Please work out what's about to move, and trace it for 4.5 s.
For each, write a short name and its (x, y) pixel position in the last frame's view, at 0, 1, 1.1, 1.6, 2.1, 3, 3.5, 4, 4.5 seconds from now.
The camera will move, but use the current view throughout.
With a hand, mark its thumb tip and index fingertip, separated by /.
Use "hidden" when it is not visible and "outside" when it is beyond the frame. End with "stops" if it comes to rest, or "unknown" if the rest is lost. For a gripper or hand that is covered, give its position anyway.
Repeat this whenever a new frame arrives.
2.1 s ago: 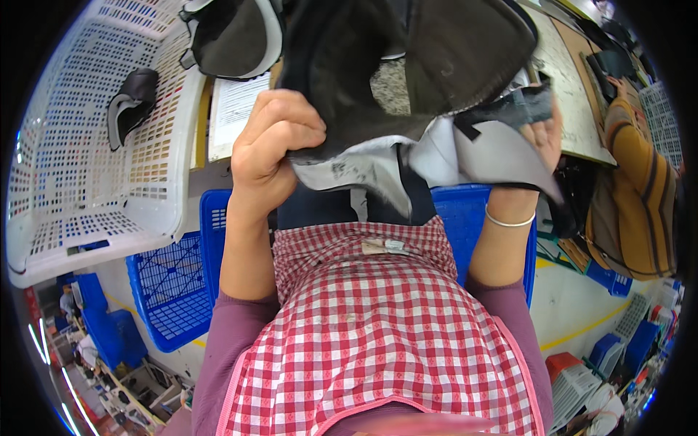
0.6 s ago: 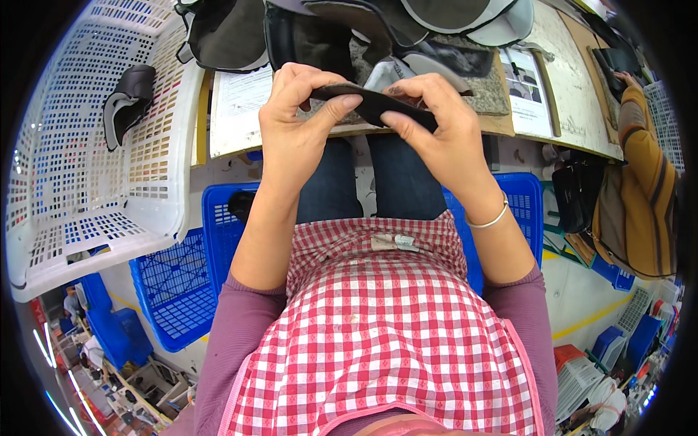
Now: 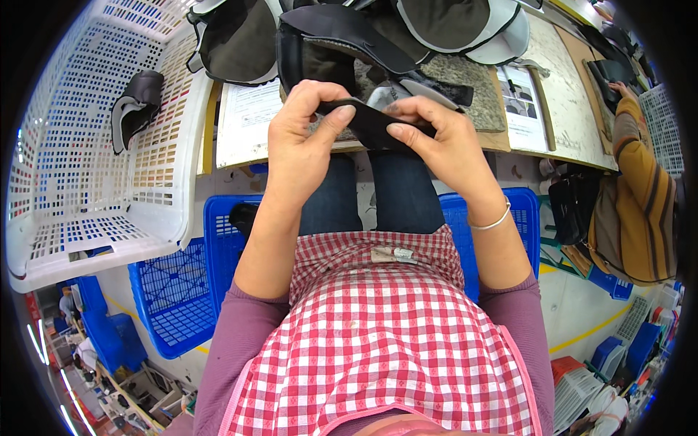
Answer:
black shoe upper with grey lining: (360, 74) (365, 77) (361, 75) (354, 74) (366, 86) (361, 128) (353, 133) (353, 132) (359, 126)
left hand: (347, 109)/(345, 100) (350, 108)/(351, 92) (353, 105)/(353, 92) (353, 105)/(352, 95) (348, 141)/(352, 129) (325, 182)/(336, 162) (326, 192)/(325, 177) (331, 192)/(330, 176) (333, 186)/(331, 173)
right hand: (391, 128)/(394, 111) (416, 128)/(415, 116) (415, 128)/(417, 105) (381, 133)/(390, 111) (436, 113)/(421, 79) (389, 171)/(381, 163) (387, 188)/(384, 170) (390, 172)/(384, 163) (383, 181)/(382, 166)

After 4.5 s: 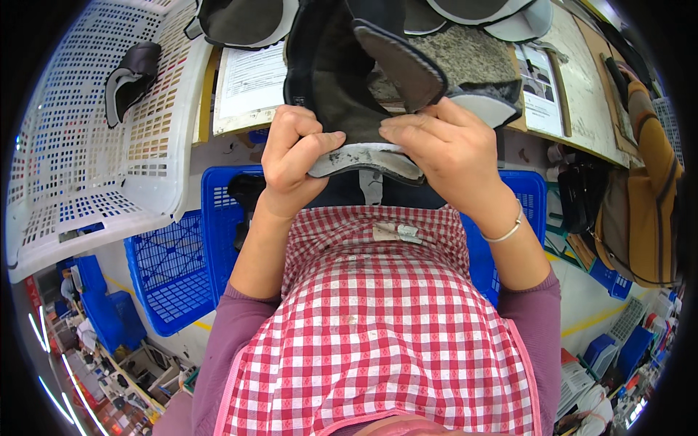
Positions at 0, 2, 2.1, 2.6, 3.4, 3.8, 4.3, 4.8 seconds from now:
black shoe upper with grey lining: (371, 87) (339, 62) (338, 67) (350, 81) (358, 76) (349, 69) (330, 74) (281, 137)
left hand: (338, 152)/(337, 136) (325, 133)/(315, 136) (317, 129)/(306, 137) (296, 120)/(309, 110) (338, 128)/(321, 152) (333, 131)/(324, 137) (343, 116)/(321, 104) (167, 79)/(167, 70)
right hand: (395, 147)/(394, 131) (327, 124)/(337, 115) (325, 117)/(332, 109) (359, 164)/(361, 137) (360, 161)/(361, 136) (347, 139)/(358, 136) (354, 95)/(350, 94) (388, 128)/(365, 97)

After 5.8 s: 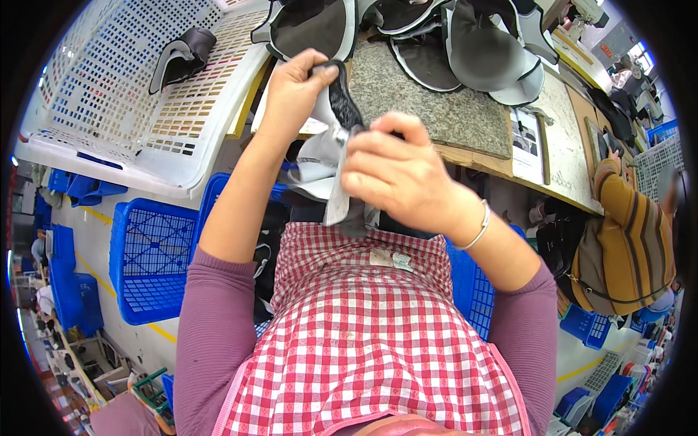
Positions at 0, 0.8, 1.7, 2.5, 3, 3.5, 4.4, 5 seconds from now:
black shoe upper with grey lining: (330, 153) (370, 161) (362, 155) (366, 155) (369, 153) (372, 162) (372, 157) (370, 165)
left hand: (339, 72)/(338, 71) (355, 102)/(358, 101) (348, 114)/(351, 95) (355, 107)/(353, 93) (342, 100)/(344, 94) (343, 104)/(344, 95) (333, 103)/(333, 94) (360, 135)/(360, 119)
right hand: (355, 184)/(355, 180) (409, 128)/(404, 82) (373, 113)/(387, 115) (374, 114)/(387, 117) (399, 120)/(421, 110) (402, 130)/(412, 133) (397, 120)/(401, 108) (380, 133)/(382, 122)

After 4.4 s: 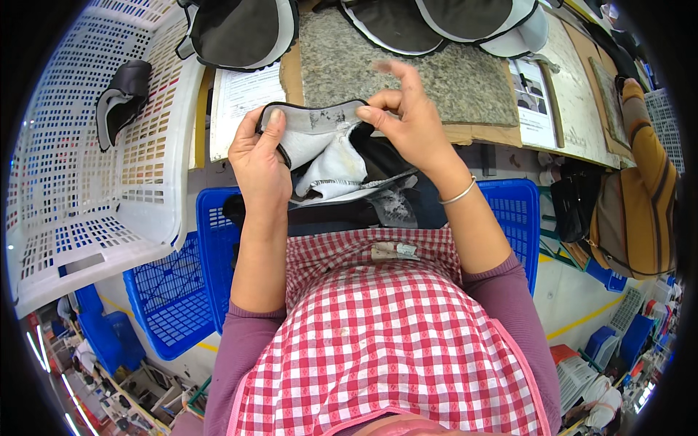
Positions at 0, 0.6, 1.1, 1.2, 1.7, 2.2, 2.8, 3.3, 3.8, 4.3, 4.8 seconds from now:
black shoe upper with grey lining: (340, 163) (341, 174) (368, 214) (382, 239) (379, 159) (331, 106) (364, 106) (359, 100) (368, 113) (339, 127) (325, 129)
left hand: (276, 113)/(274, 100) (318, 145)/(313, 123) (241, 194)/(268, 125) (284, 197)/(300, 120) (319, 188)/(296, 145) (294, 165)/(288, 160) (305, 166)/(322, 167) (293, 154)/(298, 142) (317, 169)/(338, 157) (305, 196)/(322, 170) (305, 209)/(304, 181)
right hand: (361, 109)/(364, 91) (343, 130)/(344, 114) (378, 154)/(360, 136) (366, 171)/(351, 157) (355, 192)/(334, 153) (326, 172)/(316, 150) (328, 152)/(331, 152) (338, 154)/(331, 148) (401, 166)/(396, 125) (371, 173)/(364, 164) (369, 204)/(368, 186)

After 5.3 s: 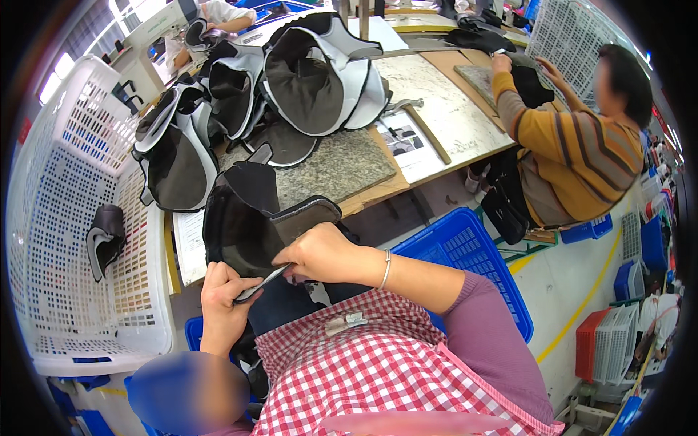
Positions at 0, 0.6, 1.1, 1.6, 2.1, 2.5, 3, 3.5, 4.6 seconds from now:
black shoe upper with grey lining: (256, 223) (255, 196) (257, 187) (271, 186) (282, 204) (266, 222) (308, 248) (312, 284) (318, 294)
left hand: (256, 297)/(254, 281) (282, 244)/(285, 227) (276, 228)/(280, 203) (294, 245)/(304, 226) (288, 249)/(284, 239) (270, 258)/(261, 242) (266, 282)/(294, 292) (296, 307)/(293, 293) (321, 311)/(325, 299)
right hand: (290, 272)/(283, 264) (277, 201)/(273, 203) (299, 175)/(290, 185) (305, 181)/(301, 183) (311, 219)/(308, 218) (299, 234)/(297, 234) (340, 276)/(342, 272) (344, 309)/(337, 306) (331, 304)/(346, 302)

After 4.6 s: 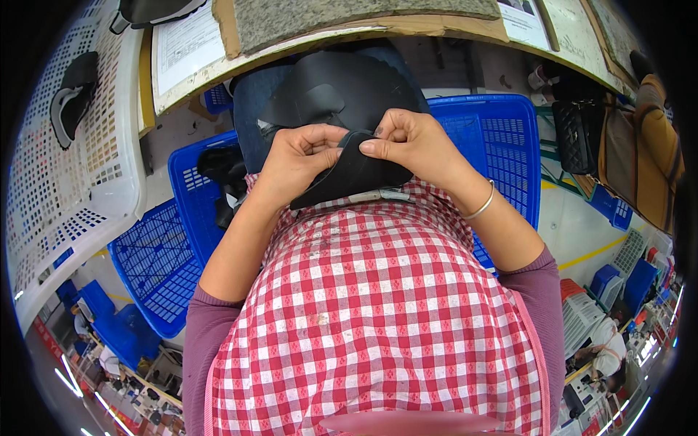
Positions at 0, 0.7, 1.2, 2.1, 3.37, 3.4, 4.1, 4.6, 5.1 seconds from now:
black shoe upper with grey lining: (344, 129) (346, 131) (304, 155) (330, 135) (322, 138) (322, 138) (324, 137) (327, 135) (334, 130)
left hand: (342, 153)/(352, 138) (343, 144)/(343, 139) (294, 139)/(292, 137) (294, 132)/(307, 126) (301, 143)/(287, 121) (301, 143)/(287, 120) (308, 143)/(293, 131) (315, 136)/(301, 129) (304, 133)/(291, 130)
right hand: (361, 147)/(381, 148) (396, 113)/(392, 106) (322, 159)/(338, 143) (333, 156)/(344, 150) (318, 110)/(323, 116) (318, 109)/(323, 115) (323, 117)/(324, 114) (330, 116)/(328, 112) (323, 137)/(325, 129)

